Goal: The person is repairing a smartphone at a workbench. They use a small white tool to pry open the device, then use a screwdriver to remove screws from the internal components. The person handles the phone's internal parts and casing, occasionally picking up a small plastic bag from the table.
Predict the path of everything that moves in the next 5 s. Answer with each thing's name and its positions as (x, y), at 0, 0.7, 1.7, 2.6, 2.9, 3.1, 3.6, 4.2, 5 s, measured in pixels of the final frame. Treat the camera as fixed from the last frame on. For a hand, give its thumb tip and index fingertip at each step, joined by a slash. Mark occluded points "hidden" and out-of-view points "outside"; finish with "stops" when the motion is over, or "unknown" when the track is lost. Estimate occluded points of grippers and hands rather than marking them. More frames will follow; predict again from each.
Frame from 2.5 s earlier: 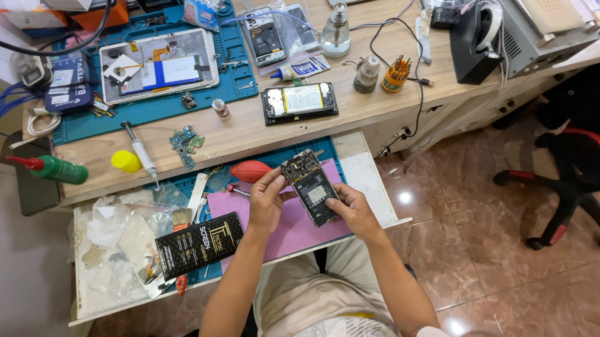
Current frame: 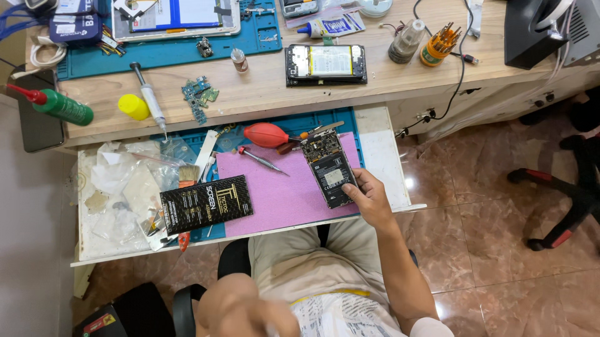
opened black smartphone: (331, 169) (314, 178) (310, 177) (313, 169) (316, 168) (314, 169) (312, 167) (313, 166) (317, 169)
right hand: (345, 182)/(343, 173) (323, 193)/(322, 182) (311, 221)/(314, 180) (338, 191)/(329, 171) (343, 180)/(335, 168) (342, 177)/(333, 167) (316, 189)/(320, 167) (315, 195)/(320, 167) (340, 185)/(322, 174)

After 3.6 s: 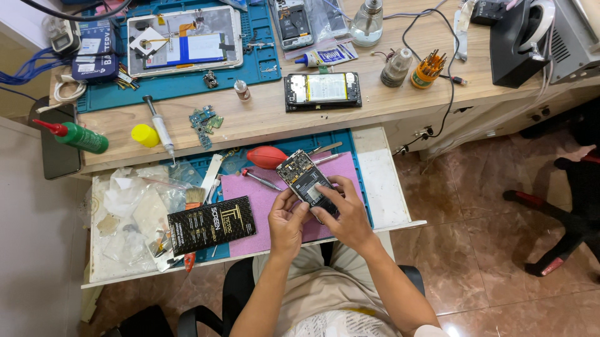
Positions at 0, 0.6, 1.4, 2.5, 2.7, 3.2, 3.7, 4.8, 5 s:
opened black smartphone: (309, 186) (311, 185) (315, 188) (310, 192) (309, 193) (307, 192) (302, 194) (323, 249) (323, 249)
left hand: (306, 203)/(296, 187) (304, 206)/(301, 185) (307, 193)/(301, 177) (306, 195)/(301, 179) (306, 195)/(302, 179) (309, 207)/(304, 176) (313, 209)/(305, 179) (323, 253)/(339, 236) (324, 253)/(338, 236)
right hand: (313, 208)/(317, 186) (312, 213)/(316, 186) (336, 204)/(320, 193) (329, 215)/(315, 195) (325, 220)/(315, 196) (320, 224)/(316, 192) (312, 229)/(312, 196) (345, 217)/(320, 218) (341, 216)/(320, 219)

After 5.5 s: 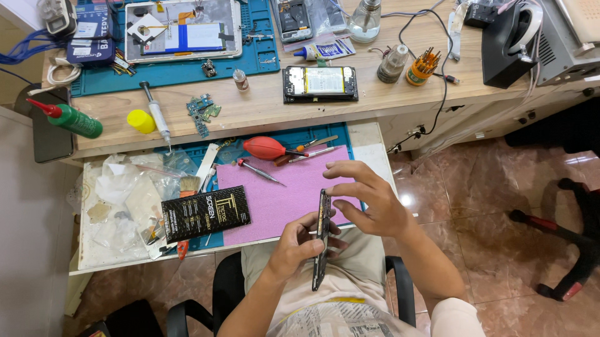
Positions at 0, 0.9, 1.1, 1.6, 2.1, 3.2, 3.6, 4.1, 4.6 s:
right hand: (337, 198)/(327, 193) (328, 214)/(325, 202) (329, 216)/(326, 203) (332, 207)/(324, 195) (328, 207)/(324, 195) (330, 214)/(326, 220) (328, 215)/(324, 221) (330, 218)/(322, 223) (333, 222)/(325, 226)

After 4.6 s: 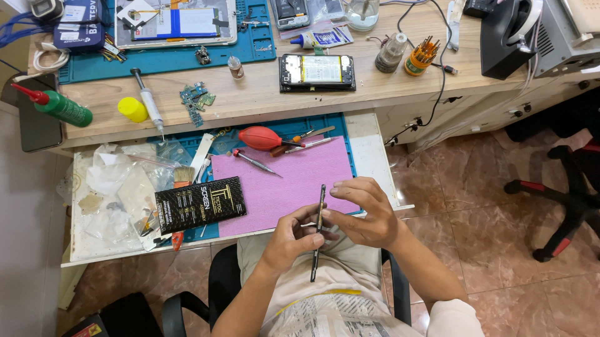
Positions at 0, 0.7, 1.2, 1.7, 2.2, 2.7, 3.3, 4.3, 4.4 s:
opened black smartphone: (318, 232) (310, 225) (312, 201) (310, 211) (311, 202) (317, 182) (317, 179) stops
left hand: (323, 239)/(327, 207) (315, 231)/(327, 217) (319, 222)/(315, 182) (311, 219)/(326, 177) (311, 205)/(326, 183) (313, 195)/(315, 177) (313, 183)/(314, 178) stops
right hand: (330, 213)/(322, 216) (326, 216)/(320, 191) (327, 199)/(327, 173) (325, 200)/(325, 192) (321, 202)/(321, 176) (322, 185)/(327, 152) (443, 111)/(441, 109) (534, 43)/(530, 44) (531, 42)/(529, 44)

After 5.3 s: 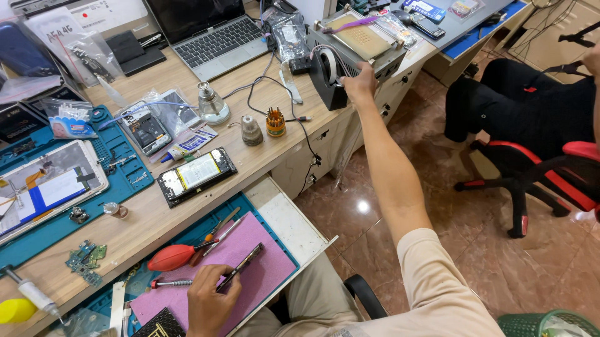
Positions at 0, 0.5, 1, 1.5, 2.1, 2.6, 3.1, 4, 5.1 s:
opened black smartphone: (239, 268) (239, 269) (239, 268) (239, 268) (238, 267) (231, 270) (221, 283) (221, 277) (223, 274)
strip of clear tape: (339, 82) (339, 86) (340, 87) (337, 86) (308, 154) (271, 239) (236, 274) (222, 275) (221, 272)
left hand: (235, 275)/(233, 273) (236, 277)/(234, 273) (235, 275)/(234, 272) (235, 275)/(234, 273) (234, 275)/(233, 273) (229, 274)/(224, 273) (226, 278)/(217, 269) (216, 270)/(216, 270) (213, 272)/(213, 270)
right hand: (341, 80)/(358, 64) (342, 89)/(359, 81) (343, 90)/(341, 91) (338, 88)/(343, 91) (344, 98)/(345, 100) (270, 241)/(272, 235) (245, 276)/(237, 270) (227, 267)/(225, 267) (229, 265)/(226, 266)

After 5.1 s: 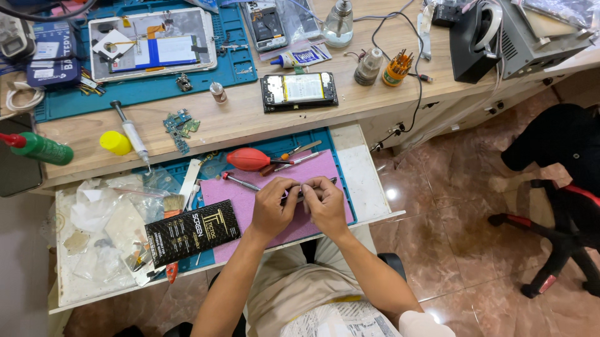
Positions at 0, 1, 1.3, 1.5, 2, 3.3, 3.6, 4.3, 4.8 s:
opened black smartphone: (302, 193) (315, 190) (319, 192) (319, 194) (320, 194) (315, 180) (314, 180) (315, 183) (319, 191)
strip of clear tape: (301, 190) (326, 198) (329, 200) (329, 200) (330, 203) (321, 181) (314, 185) (333, 189) (325, 197)
left hand: (299, 186)/(299, 185) (312, 193)/(313, 185) (314, 195)/(316, 195) (314, 197)/(316, 196) (316, 199)/(318, 199) (311, 181)/(310, 180) (312, 182)/(309, 183) (314, 187)/(313, 177) (319, 193)/(318, 189)
right hand: (307, 187)/(303, 187) (331, 195)/(328, 199) (331, 199)/(329, 203) (332, 200)/(330, 205) (331, 204)/(329, 208) (324, 180)/(323, 178) (317, 185)/(315, 183) (337, 189)/(334, 192) (329, 198)/(328, 201)

